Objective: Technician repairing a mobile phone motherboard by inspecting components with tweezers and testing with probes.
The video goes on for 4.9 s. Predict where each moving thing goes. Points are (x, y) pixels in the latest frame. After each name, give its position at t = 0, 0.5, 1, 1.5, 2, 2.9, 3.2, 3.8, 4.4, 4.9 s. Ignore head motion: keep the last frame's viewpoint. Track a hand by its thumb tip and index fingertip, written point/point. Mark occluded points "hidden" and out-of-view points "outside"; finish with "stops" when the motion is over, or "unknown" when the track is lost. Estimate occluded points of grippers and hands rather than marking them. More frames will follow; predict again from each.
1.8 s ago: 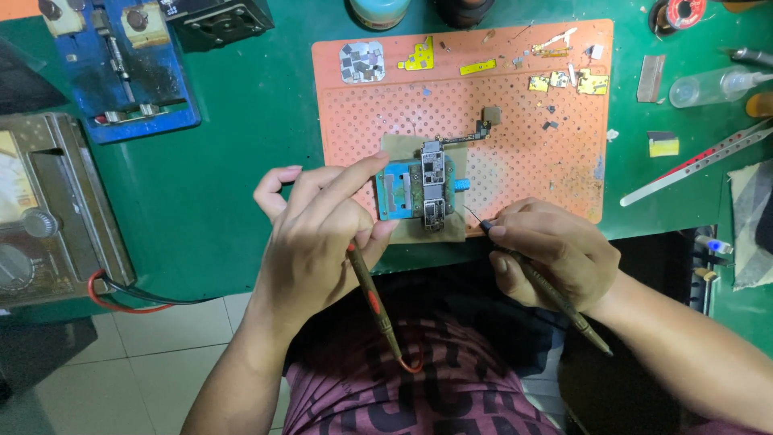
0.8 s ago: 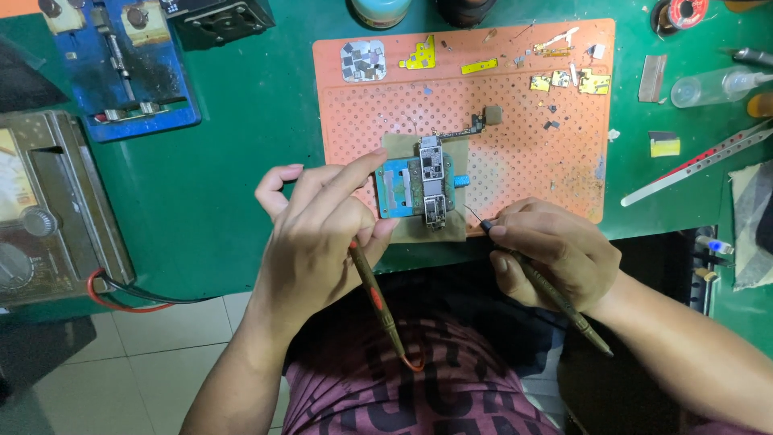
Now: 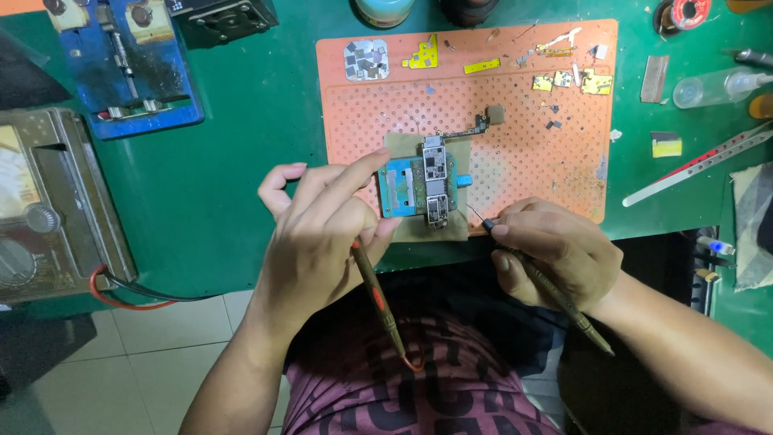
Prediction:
red multimeter probe: (378, 296) (305, 310) (344, 262) (296, 252) (330, 220) (350, 225) (351, 233) (355, 247) outside hidden
black multimeter probe: (547, 286) (543, 286) (529, 272) (529, 271) (534, 275) (537, 291) (538, 296) (534, 306) hidden hidden
left hand: (395, 216)/(357, 243) (344, 264)/(347, 256) (398, 241)/(391, 218) (375, 238)/(371, 220) (381, 209)/(367, 184) (386, 212)/(380, 195) (384, 218)/(378, 199) (399, 235)/(392, 220) outside (130, 420)/(137, 418)
right hand: (499, 254)/(500, 229) (496, 258)/(494, 236) (484, 254)/(485, 231) (485, 254)/(487, 231) (491, 257)/(492, 231) (493, 258)/(489, 238) (490, 264)/(487, 246) (484, 262)/(493, 243) (445, 387)/(432, 343) (485, 235)/(477, 214)

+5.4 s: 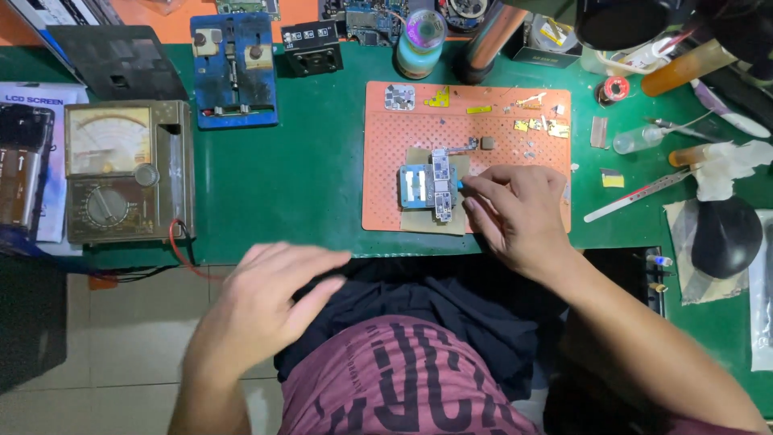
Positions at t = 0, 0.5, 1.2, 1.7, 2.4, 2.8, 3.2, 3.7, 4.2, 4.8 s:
small light-blue circuit board clamp: (428, 186) (427, 183) (429, 185) (428, 185) (422, 188) (327, 173) (278, 165) stops
L-shaped phone motherboard: (441, 185) (441, 185) (441, 185) (444, 185) (443, 198) (438, 204) (435, 200) (434, 201) (434, 201) (445, 217)
left hand: (337, 288)/(345, 261) (412, 206)/(410, 149) (412, 204)/(402, 154) (412, 205)/(404, 159) (408, 213)/(396, 174) (323, 200)/(282, 183) (277, 191)/(241, 191) (392, 219)/(375, 201) (431, 203)/(427, 183) (473, 213)/(460, 172)
right hand: (469, 198)/(466, 180) (458, 179)/(460, 171) (460, 179)/(462, 166) (476, 163)/(463, 146) (453, 174)/(445, 171) (472, 198)/(460, 193) (466, 188)/(459, 185) (460, 188)/(463, 177) (476, 211)/(483, 188) (495, 212)/(495, 189)

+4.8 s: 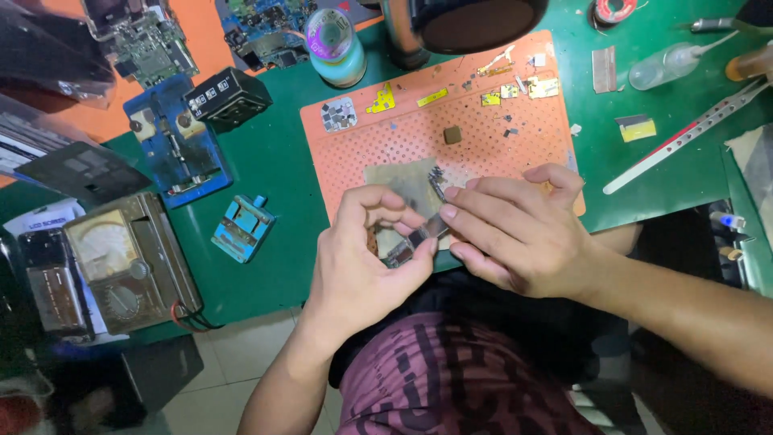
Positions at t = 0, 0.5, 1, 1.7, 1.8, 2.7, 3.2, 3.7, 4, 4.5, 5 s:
L-shaped phone motherboard: (417, 239) (438, 246) (450, 253) (453, 250) (453, 253) (451, 262) (447, 267) (448, 272) (447, 271) (446, 272) (434, 276)
left hand: (429, 246)/(398, 208) (427, 245)/(415, 203) (448, 253)/(410, 206) (445, 262)/(401, 222) (447, 264)/(402, 220) (439, 260)/(450, 231) (435, 271)/(434, 234) (436, 280)/(440, 238) (444, 287)/(418, 227) (445, 286)/(425, 223) (421, 286)/(441, 228)
right hand: (454, 241)/(446, 215) (455, 319)/(459, 215) (445, 312)/(457, 204) (452, 313)/(460, 203) (452, 314)/(461, 205) (459, 324)/(451, 221) (450, 327)/(454, 224) (448, 326)/(461, 231) (451, 320)/(454, 229) (454, 324)/(453, 246) (455, 322)/(450, 255)

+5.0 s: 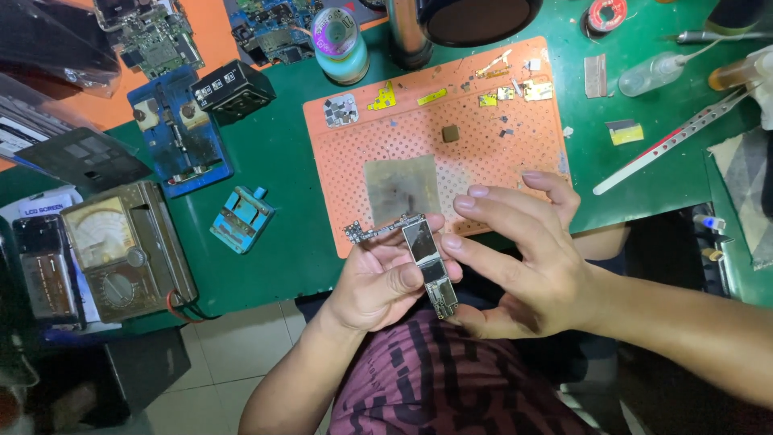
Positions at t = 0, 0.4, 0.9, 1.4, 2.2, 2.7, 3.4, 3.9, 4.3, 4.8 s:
L-shaped phone motherboard: (430, 266) (422, 256) (424, 263) (425, 268) (425, 270) (424, 271) (425, 274) (425, 276) (425, 276) (426, 282)
left hand: (417, 275)/(437, 221) (414, 269)/(416, 227) (422, 284)/(404, 250) (421, 291)/(402, 262) (421, 292)/(401, 264) (421, 293)/(401, 265) (420, 296)/(399, 268) stops
right hand: (449, 309)/(446, 243) (460, 304)/(454, 251) (463, 286)/(465, 250) (466, 279)/(467, 248) (467, 281)/(467, 250) (467, 283)/(465, 251) (467, 283)/(466, 251) (467, 286)/(467, 254) (465, 287)/(467, 256) (473, 286)/(462, 257)

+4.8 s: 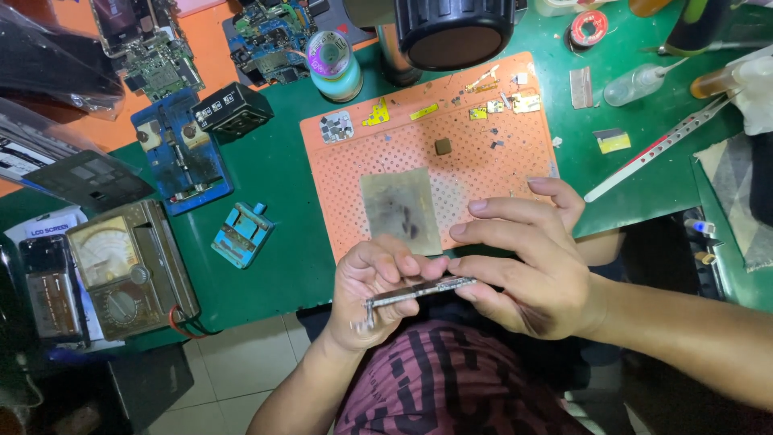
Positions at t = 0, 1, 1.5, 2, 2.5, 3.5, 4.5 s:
L-shaped phone motherboard: (418, 290) (431, 294) (424, 297) (425, 321) (425, 321) (414, 301) (410, 290)
left hand: (413, 306)/(394, 281) (424, 315)/(420, 321) (431, 313)/(405, 304) (438, 333)/(419, 339) (435, 336)/(416, 341) (423, 323)/(384, 300) (409, 309)/(376, 260)
right hand: (463, 293)/(452, 265) (456, 304)/(460, 261) (452, 296)/(461, 269) (450, 298)/(461, 280) (452, 301)/(462, 281) (458, 314)/(454, 277) (451, 313)/(456, 283)

